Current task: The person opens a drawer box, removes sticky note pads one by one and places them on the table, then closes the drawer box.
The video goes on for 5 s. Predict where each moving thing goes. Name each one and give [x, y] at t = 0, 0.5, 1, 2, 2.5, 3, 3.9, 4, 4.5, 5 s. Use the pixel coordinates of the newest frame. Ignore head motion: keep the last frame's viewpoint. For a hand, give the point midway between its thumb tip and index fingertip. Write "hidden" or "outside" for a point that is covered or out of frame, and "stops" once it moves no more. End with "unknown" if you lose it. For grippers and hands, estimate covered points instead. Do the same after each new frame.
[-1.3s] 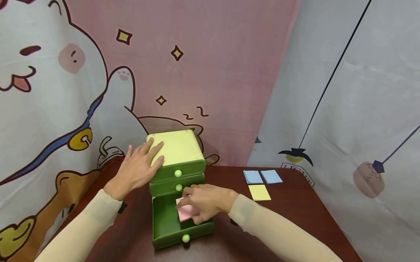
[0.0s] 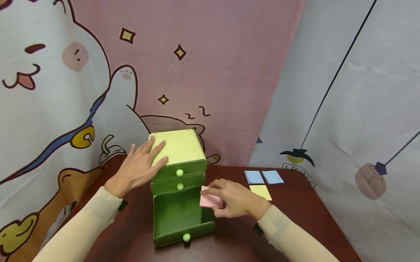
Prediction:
pink sticky note pad: [211, 198] [222, 194] [231, 192] [253, 188] [262, 186] [268, 185] [275, 186] [274, 186] [276, 189] [275, 190]
right hand: [213, 203] [225, 198] [236, 195] [257, 189] [265, 185] [271, 184] [281, 187] [281, 188] [281, 190] [282, 191]

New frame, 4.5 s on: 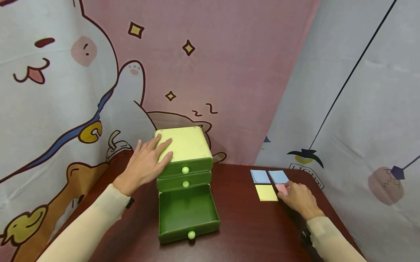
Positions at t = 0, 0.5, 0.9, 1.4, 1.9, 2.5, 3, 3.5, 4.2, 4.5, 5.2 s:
right hand: [288, 190] [288, 192] [287, 192] [288, 191] [289, 187] [282, 183] [269, 184] [247, 193] [216, 223] [209, 231] [196, 242]

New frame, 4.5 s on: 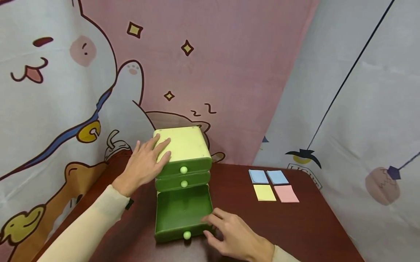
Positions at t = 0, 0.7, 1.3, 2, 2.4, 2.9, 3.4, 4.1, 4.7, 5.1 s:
green drawer with round knob: [184, 215] [185, 215] [184, 215] [186, 214] [187, 214] [187, 213] [187, 209] [186, 206] [184, 204] [184, 202]
right hand: [207, 230] [194, 242] [189, 242] [194, 239] [195, 238] [195, 232] [194, 226] [192, 222] [192, 216] [189, 214]

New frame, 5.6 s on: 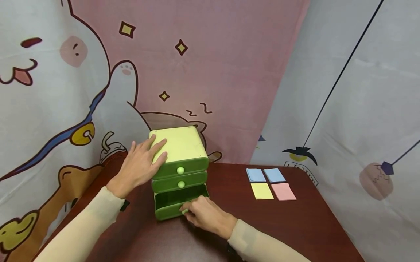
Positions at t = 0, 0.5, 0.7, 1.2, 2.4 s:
right hand: [187, 214] [187, 210] [187, 209] [186, 207] [184, 202]

